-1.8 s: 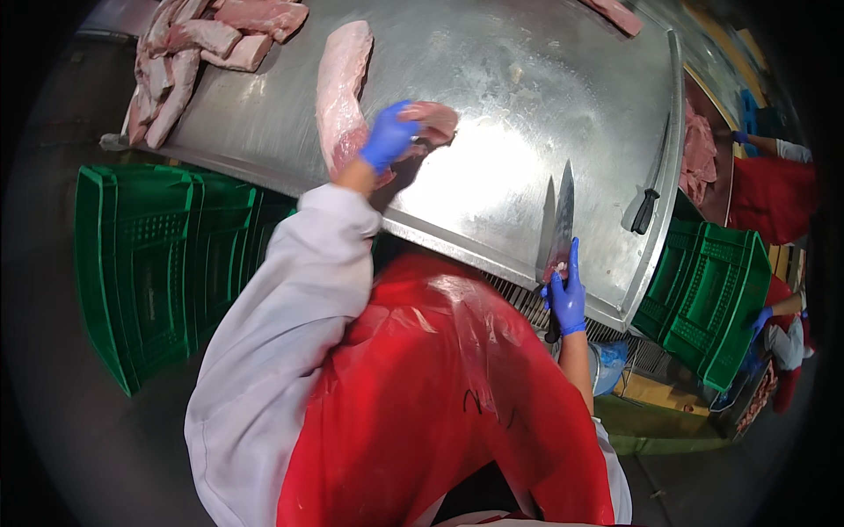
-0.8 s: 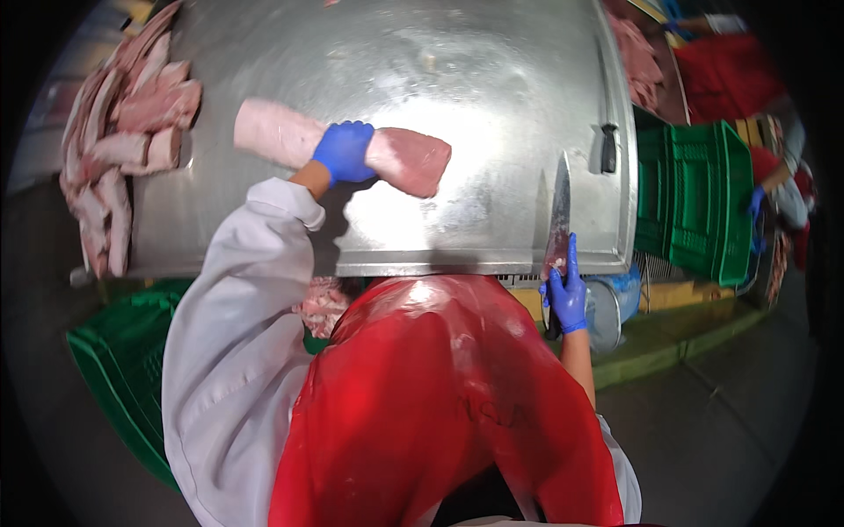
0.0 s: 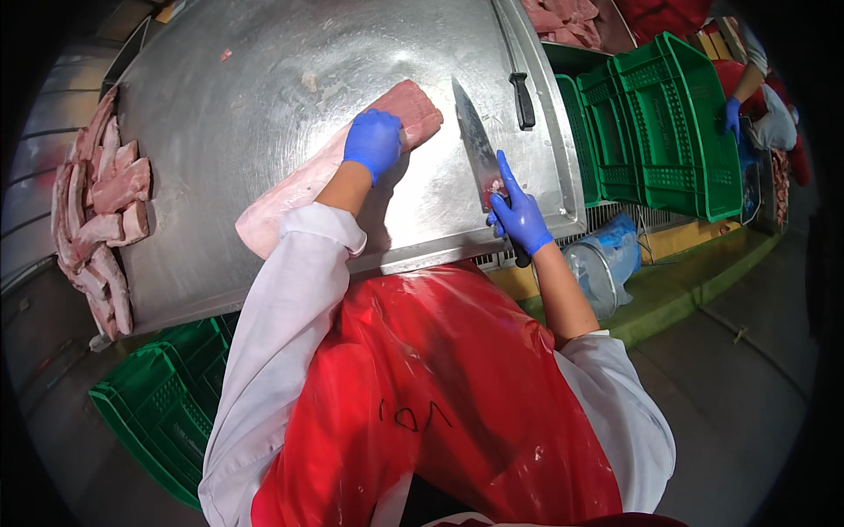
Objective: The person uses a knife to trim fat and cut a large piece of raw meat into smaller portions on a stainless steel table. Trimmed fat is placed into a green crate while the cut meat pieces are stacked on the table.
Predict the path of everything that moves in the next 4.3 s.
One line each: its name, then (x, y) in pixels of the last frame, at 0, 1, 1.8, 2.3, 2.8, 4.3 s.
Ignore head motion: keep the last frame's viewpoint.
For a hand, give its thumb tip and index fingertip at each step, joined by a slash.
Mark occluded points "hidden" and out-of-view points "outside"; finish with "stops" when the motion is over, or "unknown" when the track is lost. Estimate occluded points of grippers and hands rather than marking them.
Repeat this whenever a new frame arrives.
large black-handled knife: (487, 171) (399, 119) (497, 135) (474, 147) (479, 131) (387, 175)
long raw pork loin: (340, 161) (328, 146) (326, 164) (320, 165) (301, 147) (299, 152)
left hand: (397, 144)/(392, 134) (342, 151)/(331, 129) (403, 125)/(396, 123) (381, 129)/(372, 131) (293, 180)/(279, 163) (325, 123)/(324, 129)
right hand: (493, 202)/(502, 156) (398, 141)/(405, 101) (491, 170)/(516, 129) (469, 170)/(483, 127) (476, 156)/(491, 122) (392, 188)/(378, 149)

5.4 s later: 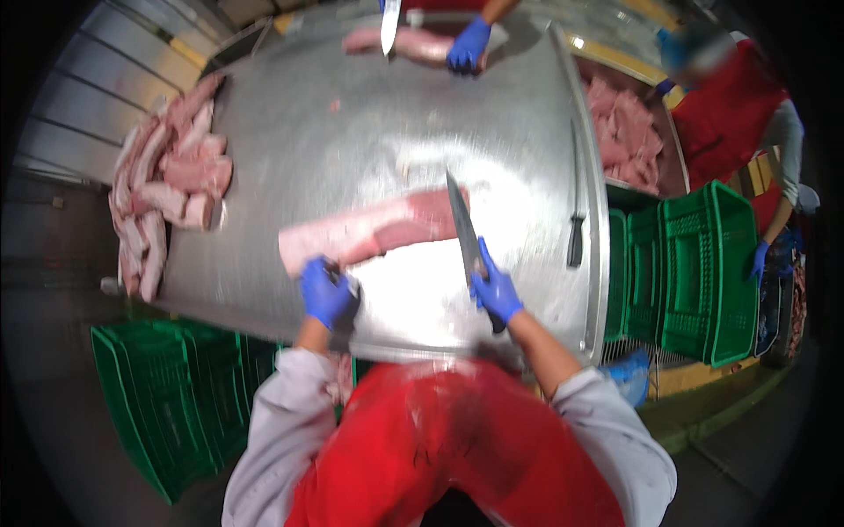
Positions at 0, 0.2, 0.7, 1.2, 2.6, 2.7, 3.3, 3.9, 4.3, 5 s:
large black-handled knife: (471, 250) (483, 255) (478, 251) (384, 247) (308, 266) (310, 279) (369, 320) (441, 258) (422, 244) (456, 226)
long raw pork loin: (376, 229) (368, 229) (367, 228) (365, 232) (359, 237) (359, 237) (359, 237) (359, 237) (373, 238) (391, 234)
long strip of fat: hidden hidden hidden hidden (261, 244) (251, 250) (221, 409) hidden hidden hidden
left hand: (346, 273)/(330, 268) (366, 268)/(354, 251) (354, 256)/(344, 242) (360, 232)/(356, 221) (302, 222)/(282, 213) (288, 224)/(267, 215) (183, 430)/(174, 426) (276, 319)/(268, 304) (316, 253)/(311, 247) (392, 220)/(382, 219)
right hand: (474, 276)/(483, 240) (483, 282)/(495, 244) (476, 276)/(487, 239) (385, 259)/(384, 221) (307, 276)/(312, 249) (308, 283)/(316, 262) (389, 324)/(367, 295) (445, 275)/(447, 234) (424, 265)/(434, 226) (448, 247)/(467, 208)

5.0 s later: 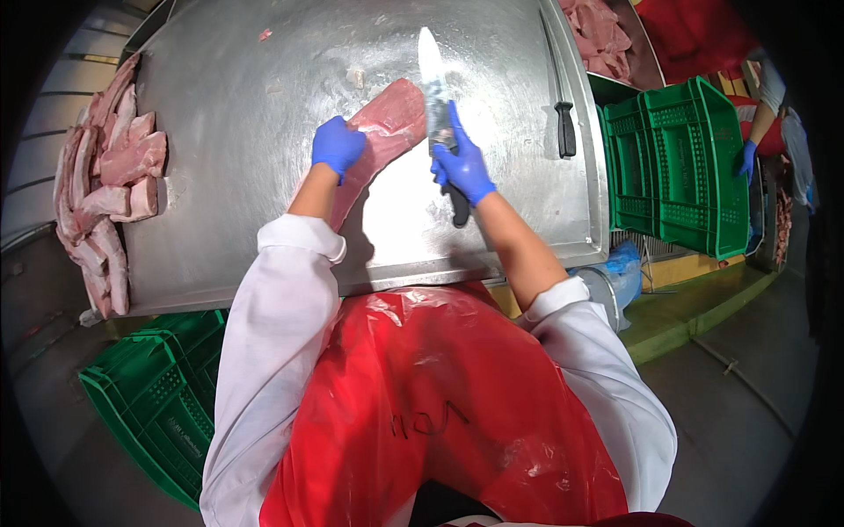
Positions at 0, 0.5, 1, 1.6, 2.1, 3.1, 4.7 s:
large black-handled knife: (440, 125) (387, 171) (358, 161) (367, 222) (327, 208) (325, 265) (494, 220)
long raw pork loin: (364, 148) (358, 153) (349, 156) (337, 173) stops
long strip of fat: hidden hidden (322, 162) (303, 187) (291, 203) (196, 249) (767, 262)
left hand: (363, 131)/(351, 133) (346, 129)/(344, 135) (329, 117)/(330, 122) (288, 122)/(293, 123) (252, 127)/(260, 129) (132, 236)/(132, 220) unknown
right hand: (434, 149)/(450, 105) (389, 184)/(383, 145) (366, 181)/(357, 141) (371, 228)/(351, 188) (341, 225)/(323, 187) (333, 269)/(313, 236) (492, 244)/(489, 226)

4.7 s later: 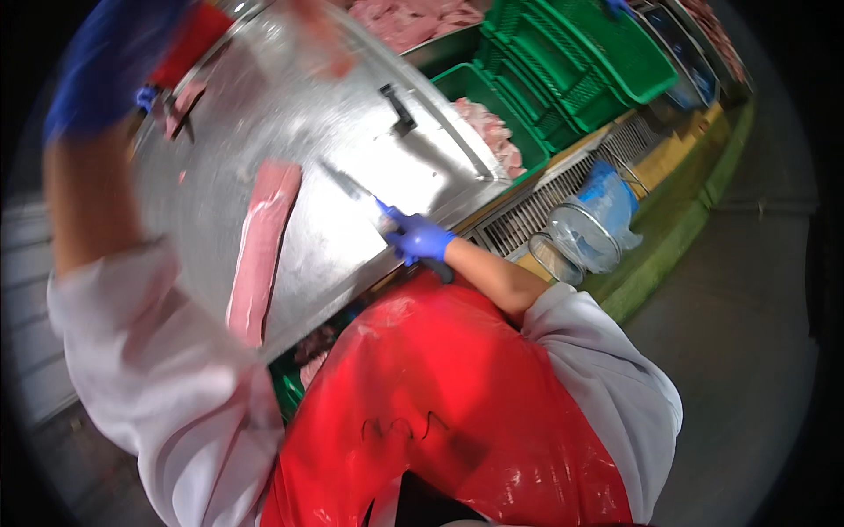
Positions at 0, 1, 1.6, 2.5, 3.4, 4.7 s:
large black-handled knife: (382, 217) (262, 268) (315, 239) (287, 290) (274, 182) (263, 202)
long raw pork loin: (261, 248) (261, 248) (261, 248) (262, 259) (271, 254) (300, 235)
left hand: outside (271, 425)/(264, 418) (256, 369)/(251, 365) (260, 314)/(264, 319) (247, 318)/(230, 316) (263, 208)/(265, 215)
right hand: (388, 237)/(385, 224) (274, 252)/(250, 273) (327, 218)/(302, 233) (302, 285)/(279, 282) (277, 193)/(265, 164) (267, 210)/(258, 183)

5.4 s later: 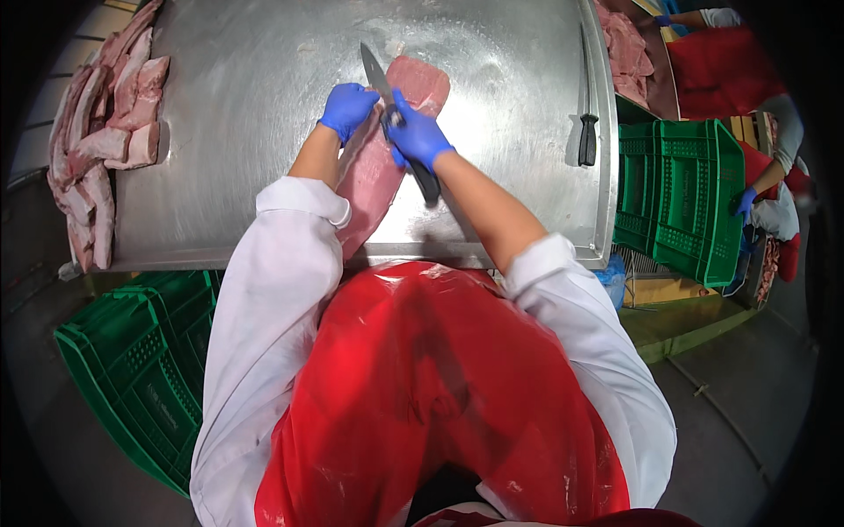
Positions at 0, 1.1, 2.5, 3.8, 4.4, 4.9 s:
large black-handled knife: (394, 119) (467, 147) (348, 202) (401, 105) (402, 146) (418, 212)
long raw pork loin: (378, 155) (386, 154) (361, 170) (353, 172) (394, 143) (391, 142)
left hand: (374, 94)/(371, 104) (364, 105)/(361, 122) (256, 149)/(266, 141) (336, 214)/(302, 188) (337, 223)/(310, 199) (305, 204)/(291, 188)
right hand: (397, 135)/(401, 93) (464, 164)/(479, 124) (356, 209)/(334, 172) (398, 120)/(409, 94) (414, 161)/(398, 122) (424, 232)/(421, 188)

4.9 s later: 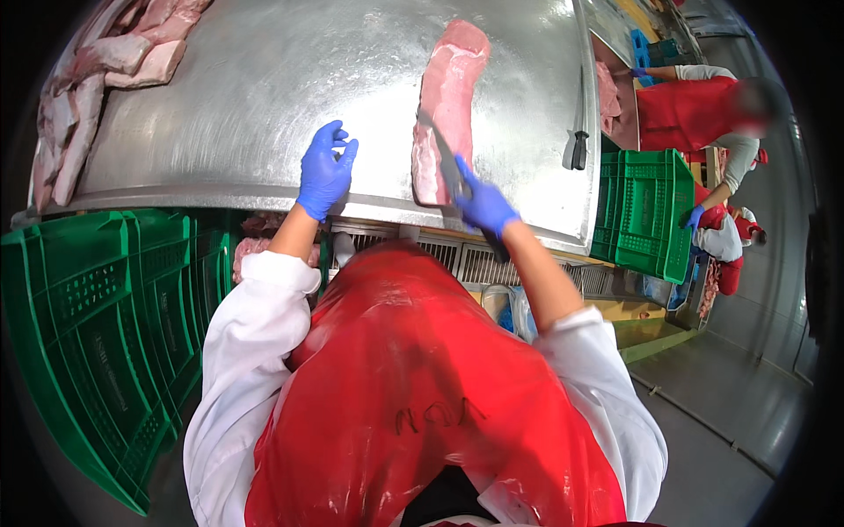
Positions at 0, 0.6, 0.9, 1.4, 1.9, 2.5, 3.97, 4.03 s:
large black-handled knife: (454, 178) (486, 213) (462, 152) (484, 153) (501, 199) (474, 193) (435, 60) (442, 69)
long raw pork loin: (446, 112) (445, 119) (442, 113) (453, 95) (453, 97) (453, 97) (413, 93) (415, 94)
left hand: (354, 143)/(340, 127) (419, 167)/(413, 173) (431, 153)/(429, 159) (449, 139)/(448, 145) (430, 140)/(425, 148) (426, 148)/(423, 153) (415, 147)/(401, 107) (425, 139)/(413, 100)
right hand: (459, 196)/(459, 158) (475, 218)/(501, 181) (471, 189)/(475, 149) (497, 182)/(489, 148) (517, 230)/(509, 191) (484, 209)/(480, 168) (455, 78)/(446, 47) (456, 88)/(442, 58)

